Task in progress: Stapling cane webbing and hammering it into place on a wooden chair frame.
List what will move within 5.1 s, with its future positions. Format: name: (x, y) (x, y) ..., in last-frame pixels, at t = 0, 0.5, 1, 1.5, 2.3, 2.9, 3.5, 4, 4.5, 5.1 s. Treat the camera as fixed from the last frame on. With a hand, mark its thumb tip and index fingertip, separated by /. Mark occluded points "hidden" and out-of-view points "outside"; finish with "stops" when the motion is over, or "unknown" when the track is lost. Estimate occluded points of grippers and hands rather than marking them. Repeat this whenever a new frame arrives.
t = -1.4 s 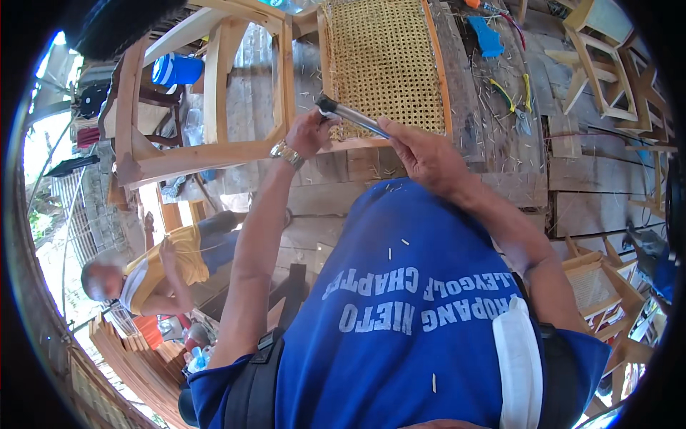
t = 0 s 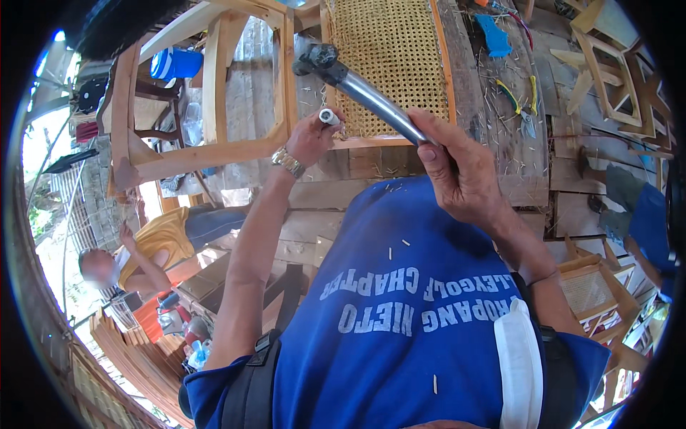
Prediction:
metal-handled hammer: (367, 95) (367, 115) (380, 111) (375, 124) (397, 119) (369, 125) (484, 100) (490, 112) hidden hidden
white-handled chisel: (330, 118) (332, 112) (331, 125) (338, 121) (319, 129) (333, 130) (281, 134) (283, 142) (265, 71) (270, 70)
left hand: (337, 128)/(339, 119) (335, 126)/(338, 119) (336, 133)/(339, 126) (339, 131)/(341, 125) (328, 137)/(332, 129) (339, 140)/(339, 135) (301, 134)/(303, 132) (288, 129)/(283, 123) (266, 65)/(262, 67) (273, 60)/(269, 68)
right hand: (420, 147)/(409, 115) (407, 145)/(397, 123) (425, 145)/(416, 118) (419, 160)/(409, 132) (433, 150)/(426, 125) (409, 158)/(396, 135) (481, 132)/(487, 122) (488, 136)/(493, 144) (440, 79)/(447, 72) (333, 67)/(338, 62)

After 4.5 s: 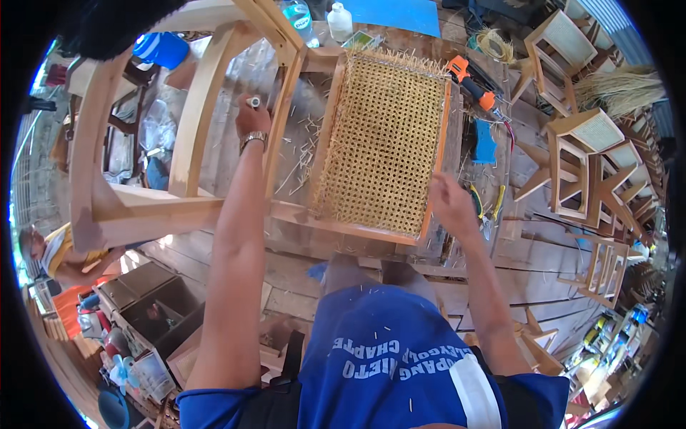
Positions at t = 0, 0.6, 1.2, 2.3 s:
white-handled chisel: (254, 103) (259, 105) (271, 92) (265, 97)
blue hand brush: (482, 140) (482, 140) (482, 140) (361, 49)
left hand: (258, 97)/(251, 96) (267, 95)/(259, 101) stops
right hand: (431, 186)/(437, 176) (329, 131)/(334, 125) (324, 242)/(323, 234) (364, 59)/(361, 46)

